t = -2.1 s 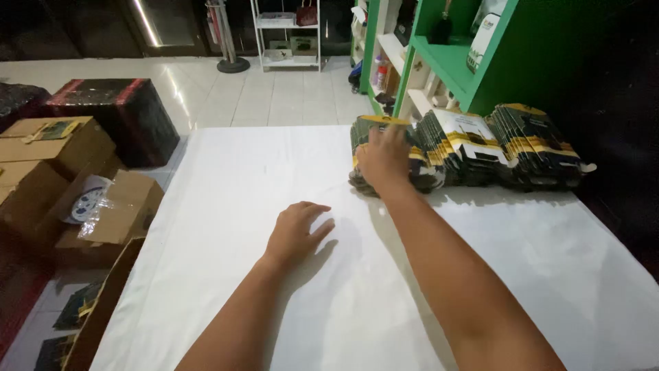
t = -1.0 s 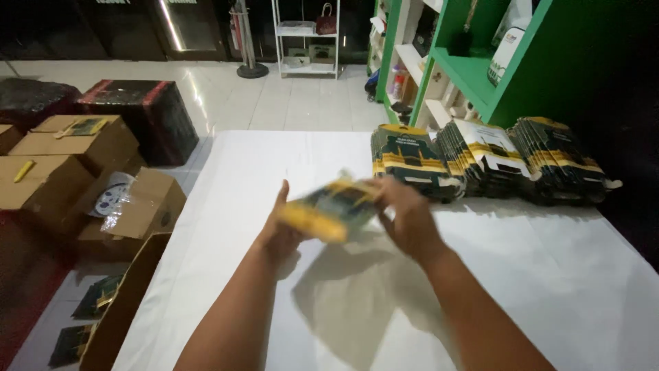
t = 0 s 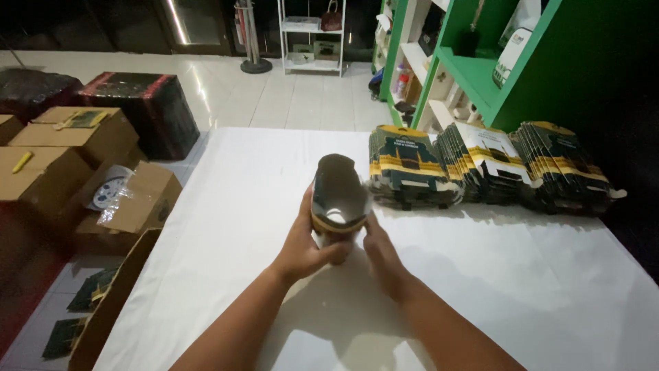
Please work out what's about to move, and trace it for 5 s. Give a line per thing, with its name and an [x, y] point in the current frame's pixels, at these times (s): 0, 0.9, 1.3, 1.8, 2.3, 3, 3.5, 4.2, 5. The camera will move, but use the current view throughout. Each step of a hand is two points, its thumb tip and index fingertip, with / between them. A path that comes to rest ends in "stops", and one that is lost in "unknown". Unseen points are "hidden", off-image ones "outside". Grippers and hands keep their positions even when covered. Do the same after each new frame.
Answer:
dark green and yellow printed gift box: [339, 206] [346, 208] [343, 215] [338, 221] [340, 220] [350, 208] stops
left hand: [354, 248]/[323, 177] [343, 233]/[329, 195] [326, 219]/[330, 210] [323, 225]/[320, 197] [336, 240]/[296, 216] [353, 241]/[351, 212] [352, 232]/[346, 224] [323, 215]/[321, 181] [343, 232]/[339, 228]
right hand: [368, 236]/[349, 195] [352, 228]/[356, 198] [356, 227]/[355, 209] [350, 236]/[347, 223] [352, 234]/[356, 217] [347, 241]/[355, 222] [350, 236]/[357, 224] [365, 222]/[373, 215] [360, 231]/[361, 226]

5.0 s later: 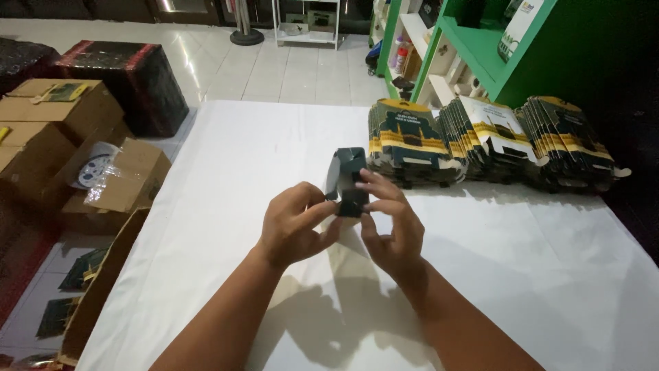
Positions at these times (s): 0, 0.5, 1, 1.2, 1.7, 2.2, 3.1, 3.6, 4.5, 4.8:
dark green and yellow printed gift box: [348, 188] [346, 187] [357, 194] [357, 198] [359, 200] [358, 201] [348, 202] [337, 194] [343, 200] [352, 216]
left hand: [341, 214]/[338, 210] [346, 218]/[333, 210] [340, 206]/[336, 191] [342, 211]/[345, 191] [347, 217]/[328, 214] [346, 215]/[328, 213] [352, 220]/[355, 205] [340, 210]/[342, 181] [358, 236]/[343, 183] [358, 262]/[358, 212]
right hand: [361, 213]/[361, 209] [349, 216]/[349, 212] [379, 214]/[391, 191] [370, 201]/[379, 194] [358, 200]/[362, 203] [356, 204]/[365, 209] [350, 205]/[362, 204] [354, 206]/[356, 187] [359, 212]/[362, 188] [366, 216]/[369, 181]

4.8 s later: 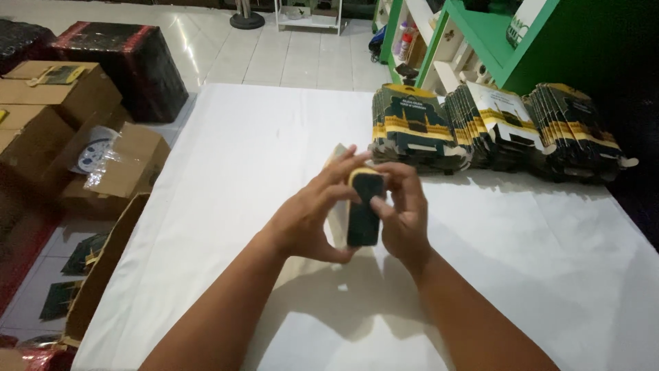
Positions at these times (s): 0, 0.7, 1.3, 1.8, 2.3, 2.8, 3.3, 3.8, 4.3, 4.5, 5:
dark green and yellow printed gift box: [356, 203] [354, 197] [351, 185] [356, 193] [361, 142] [346, 179] [355, 190] [342, 189] stops
left hand: [361, 250]/[363, 199] [356, 235]/[341, 185] [350, 213]/[318, 142] [358, 213]/[339, 172] [324, 168]/[304, 145] [365, 216]/[333, 142] [353, 218]/[339, 155] [341, 203]/[334, 152] [313, 182]/[331, 167] [310, 184]/[329, 165] [335, 191]/[321, 191]
right hand: [370, 204]/[373, 168] [362, 197]/[369, 156] [358, 203]/[372, 160] [360, 202]/[375, 176] [384, 165]/[426, 136] [375, 180]/[379, 155] [398, 184]/[395, 177] [379, 189]/[378, 173] [353, 197]/[365, 177] [354, 196]/[365, 173] [357, 197]/[371, 188]

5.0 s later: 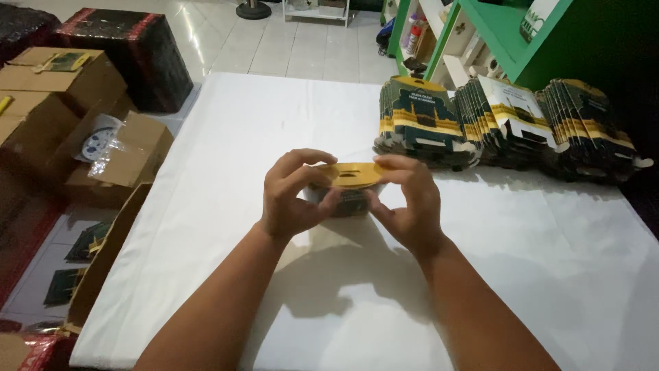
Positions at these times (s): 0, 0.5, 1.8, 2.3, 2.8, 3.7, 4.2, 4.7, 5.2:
dark green and yellow printed gift box: [347, 188] [351, 189] [114, 256] hidden hidden hidden hidden hidden hidden
dark green and yellow printed gift box: [427, 114] [427, 114] [427, 114] [427, 114] [433, 118] [324, 171] [353, 160] [348, 162] [358, 173]
left hand: [342, 185]/[327, 185] [351, 188]/[343, 187] [92, 202]/[71, 203] [340, 172]/[338, 162] [356, 209]/[354, 192] [288, 151]/[329, 169] [325, 186]/[331, 156] [355, 206]/[327, 137] [354, 209]/[313, 132]
right hand: [364, 191]/[379, 183] [352, 196]/[355, 172] [331, 236]/[325, 212] [352, 185]/[358, 180] [396, 114]/[409, 110] [363, 170]/[363, 164] [387, 175]/[389, 149] [364, 196]/[370, 143] [369, 188]/[371, 165]

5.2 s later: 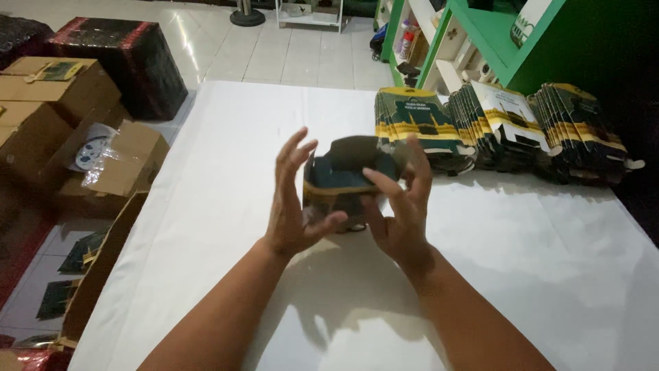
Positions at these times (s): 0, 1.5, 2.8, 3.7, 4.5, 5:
dark green and yellow printed gift box: [350, 183] [344, 185] [351, 187] [368, 182] [348, 180] [346, 181]
left hand: [348, 217]/[306, 142] [359, 206]/[363, 182] [348, 219]/[347, 207] [357, 215]/[359, 182] [350, 208]/[346, 200] [360, 218]/[337, 182]
right hand: [363, 196]/[364, 174] [343, 223]/[383, 194] [348, 220]/[355, 203] [381, 183]/[378, 171] [365, 202]/[366, 198] [356, 233]/[351, 189]

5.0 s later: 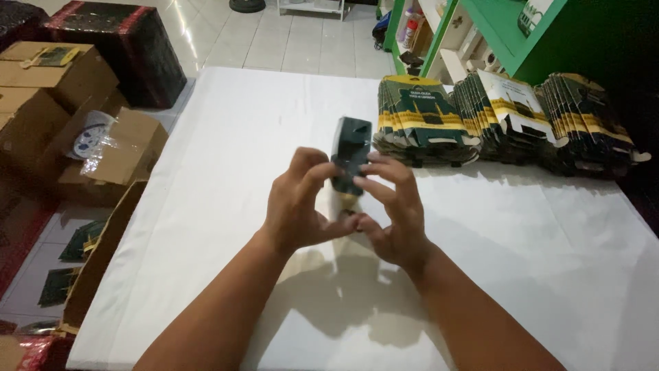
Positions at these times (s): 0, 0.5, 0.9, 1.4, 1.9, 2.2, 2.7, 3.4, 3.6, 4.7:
dark green and yellow printed gift box: [350, 170] [361, 178] [366, 184] [366, 183] [367, 182] [353, 180] [352, 180] [342, 173] [352, 161] [356, 177]
left hand: [364, 208]/[341, 171] [346, 185]/[349, 170] [351, 198]/[334, 188] [349, 198]/[331, 193] [354, 199]/[334, 195] [345, 195]/[345, 168] [353, 198]/[354, 177] [347, 177]/[340, 177] [348, 178]/[333, 155] [376, 246]/[353, 146]
right hand: [360, 224]/[355, 178] [380, 185]/[385, 174] [357, 186]/[370, 197] [365, 188]/[373, 196] [369, 188]/[375, 197] [375, 184]/[367, 166] [362, 181]/[371, 178] [356, 187]/[362, 169] [373, 176]/[380, 157] [345, 232]/[367, 174]

